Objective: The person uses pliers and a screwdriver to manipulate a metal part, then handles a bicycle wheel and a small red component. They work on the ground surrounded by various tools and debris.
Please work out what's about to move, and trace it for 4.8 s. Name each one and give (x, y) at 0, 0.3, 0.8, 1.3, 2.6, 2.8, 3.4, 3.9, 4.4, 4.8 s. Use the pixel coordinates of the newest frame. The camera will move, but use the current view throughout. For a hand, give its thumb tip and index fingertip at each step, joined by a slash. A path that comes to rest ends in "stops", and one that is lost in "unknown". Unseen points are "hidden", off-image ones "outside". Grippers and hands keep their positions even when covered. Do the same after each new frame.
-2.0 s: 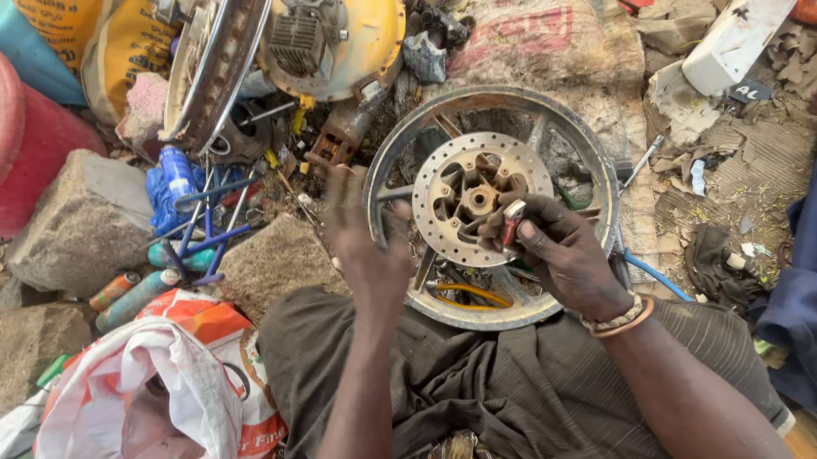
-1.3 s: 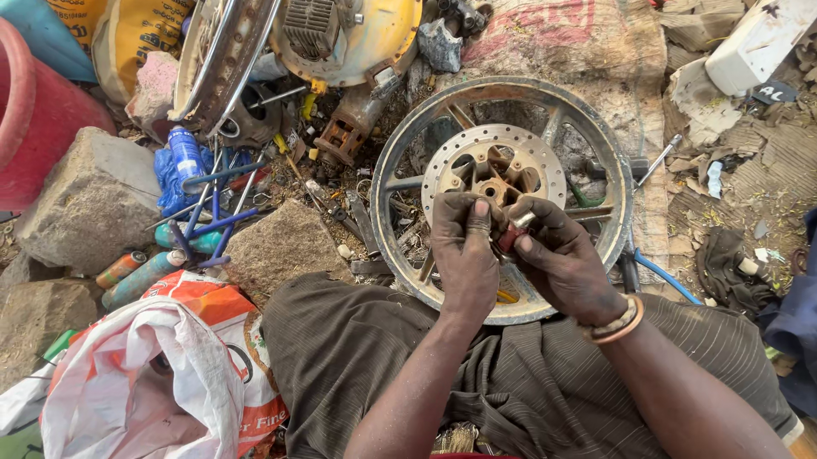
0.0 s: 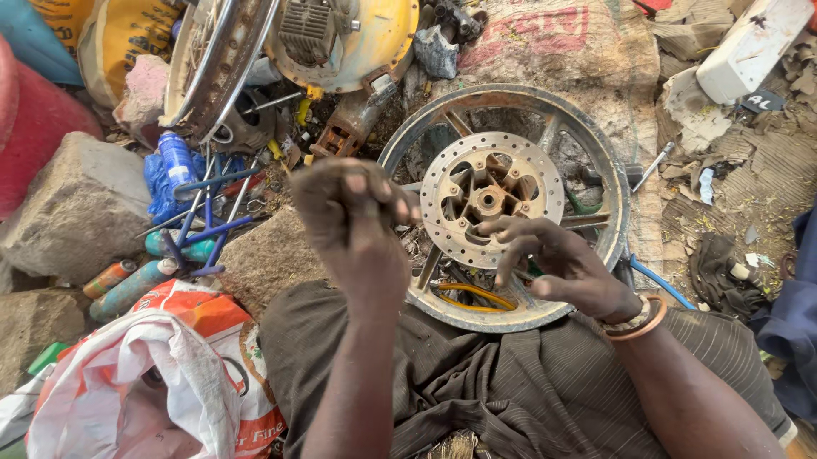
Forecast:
left hand: (367, 181)/(359, 179) (389, 189)/(395, 179) unknown
right hand: (533, 291)/(499, 250) (481, 288)/(481, 279) (477, 267)/(470, 230) (430, 285)/(412, 257) unknown

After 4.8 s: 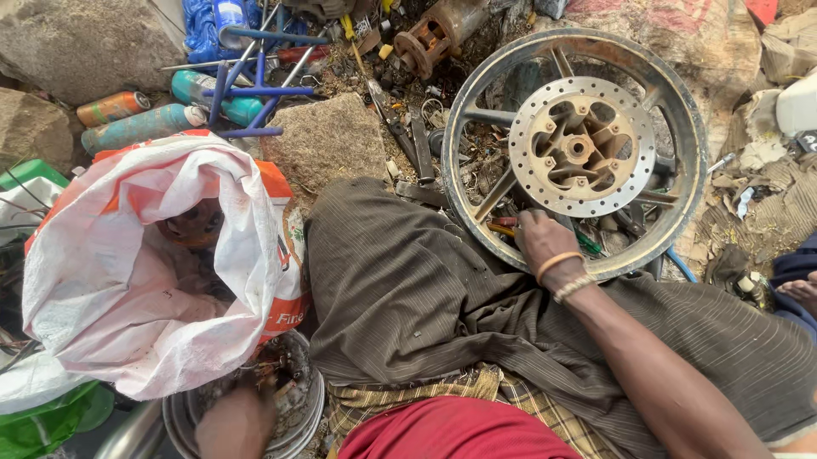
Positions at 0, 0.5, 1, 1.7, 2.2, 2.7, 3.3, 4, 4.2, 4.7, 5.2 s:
small red coil component with metal ends: (507, 222) (545, 271) (559, 298) (553, 299) (542, 298) (551, 307) (552, 304) (526, 289) (520, 278) (514, 253) (548, 247)
left hand: (273, 377)/(255, 372) (538, 292)/(529, 244) (547, 316)/(543, 275) (553, 319)/(546, 275) (548, 320)/(547, 275) (537, 321)/(545, 283) (544, 330)/(545, 288) (518, 305)/(520, 276) (511, 299)/(516, 276) (510, 262)/(513, 242) (534, 207)/(544, 195)
right hand: (521, 227)/(528, 221) (558, 291)/(580, 256) (576, 315)/(603, 299) (566, 329)/(601, 299) (560, 325)/(579, 325) (559, 327)/(587, 299) (576, 310)/(576, 283) (544, 297)/(546, 272) (533, 274)/(532, 249) (529, 246)/(523, 217) (564, 253)/(563, 224)

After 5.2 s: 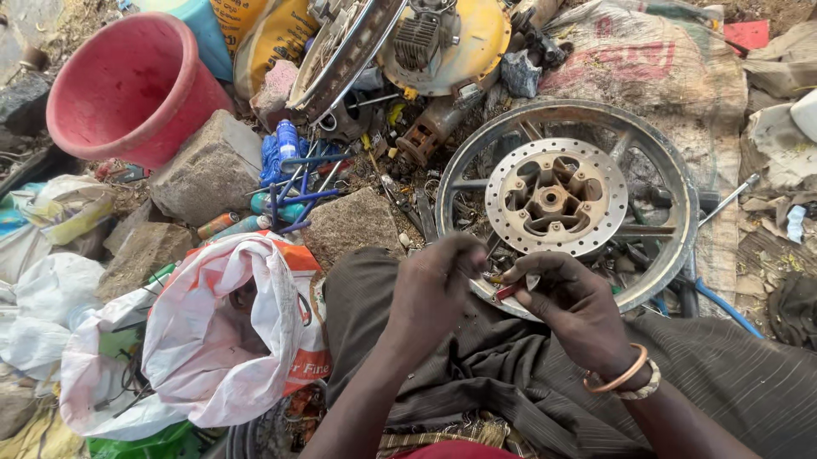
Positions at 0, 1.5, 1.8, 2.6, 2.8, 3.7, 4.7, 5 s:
left hand: (469, 255)/(474, 244) (492, 300)/(495, 282) (500, 306)/(503, 281) (494, 297)/(495, 266) (489, 297)/(495, 274) (487, 291)/(484, 264) (485, 291)/(484, 269) (483, 283)/(480, 265)
right hand: (522, 294)/(518, 269) (518, 326)/(529, 298) (515, 317)/(523, 301) (512, 311)/(520, 289) (518, 311)/(516, 302) (515, 318)/(514, 304) (523, 325)/(506, 310) (518, 326)/(502, 308)

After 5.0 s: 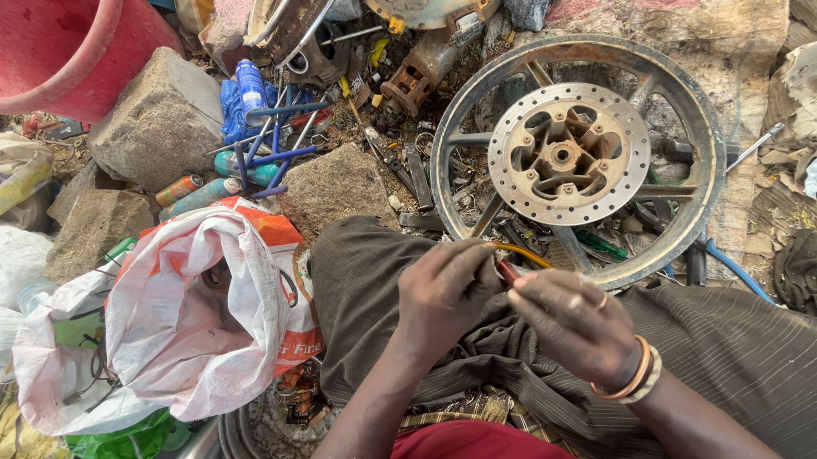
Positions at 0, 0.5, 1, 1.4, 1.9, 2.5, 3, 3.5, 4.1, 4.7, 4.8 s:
small red coil component with metal ends: (507, 273) (522, 268) (522, 270) (514, 273) (515, 274) (517, 277) (521, 271) (514, 278) (486, 269) (439, 275) (443, 281)
left hand: (493, 261)/(490, 243) (507, 280)/(507, 244) (501, 286)/(507, 248) (514, 284)/(513, 258) (502, 288)/(504, 258) (502, 278)/(505, 240) (500, 264)/(488, 226) (492, 270)/(493, 231) (470, 269)/(474, 254) (441, 258)/(443, 253) (443, 262)/(453, 263)
right hand: (530, 307)/(516, 291) (533, 294)/(545, 265) (533, 295)/(546, 258) (531, 291)/(537, 262) (529, 289)/(536, 262) (511, 308)/(517, 258) (514, 306)/(514, 261) (509, 317)/(513, 260) (487, 302)/(488, 251) (724, 236)/(729, 231) (680, 270)/(676, 263)

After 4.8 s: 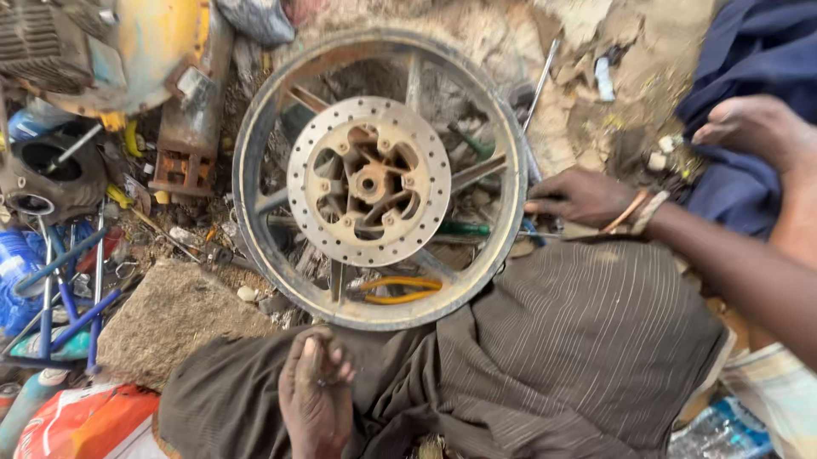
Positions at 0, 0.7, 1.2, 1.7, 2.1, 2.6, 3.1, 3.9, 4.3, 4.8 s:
small red coil component with metal ends: (322, 366) (353, 321) (383, 371) outside outside outside (432, 433) (408, 406) (427, 394) (428, 433)
green-handled screwdriver: (475, 229) (541, 211) (707, 351) outside outside outside (508, 444) (444, 314) (442, 297) (418, 377)
left hand: (311, 348)/(324, 339) (337, 338)/(346, 311) (371, 391)/(384, 349) outside outside outside/(464, 451) (423, 434)/(451, 396) (384, 384)/(421, 359) (406, 360)/(405, 339) (391, 392)/(371, 379)
right hand: (538, 212)/(535, 203) (586, 198)/(579, 187) (717, 276)/(736, 259) outside outside outside/(543, 458) (496, 394)/(482, 377) (459, 312)/(446, 296) (464, 292)/(442, 295) (477, 352)/(462, 388)

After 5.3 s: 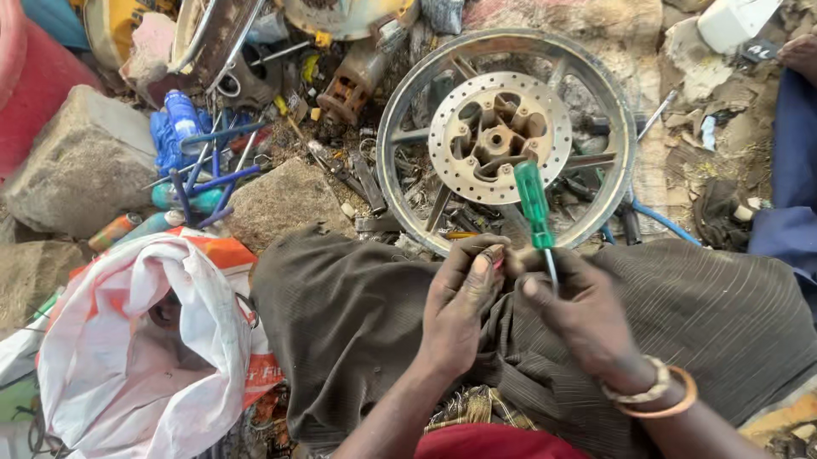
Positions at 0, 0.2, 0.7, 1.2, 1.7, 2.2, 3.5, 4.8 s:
small red coil component with metal ends: (497, 259) (505, 263) (512, 246) (503, 248) (518, 240) (540, 234) (505, 278) (485, 283)
green-handled screwdriver: (544, 241) (535, 241) (568, 214) (555, 215) (543, 216) (571, 203) (544, 253) (546, 263)
left hand: (478, 265)/(495, 251) (487, 267)/(495, 241) (464, 269)/(458, 244) (470, 263)/(464, 248) (457, 260)/(456, 245) (351, 297)/(344, 296) (478, 290)/(474, 262) (470, 296)/(459, 256)
right hand: (534, 281)/(522, 267) (521, 284)/(511, 258) (525, 258)/(534, 236) (513, 255)/(522, 237) (526, 248)/(527, 228) (546, 242)/(546, 232) (521, 295)/(518, 265) (508, 306)/(516, 271)

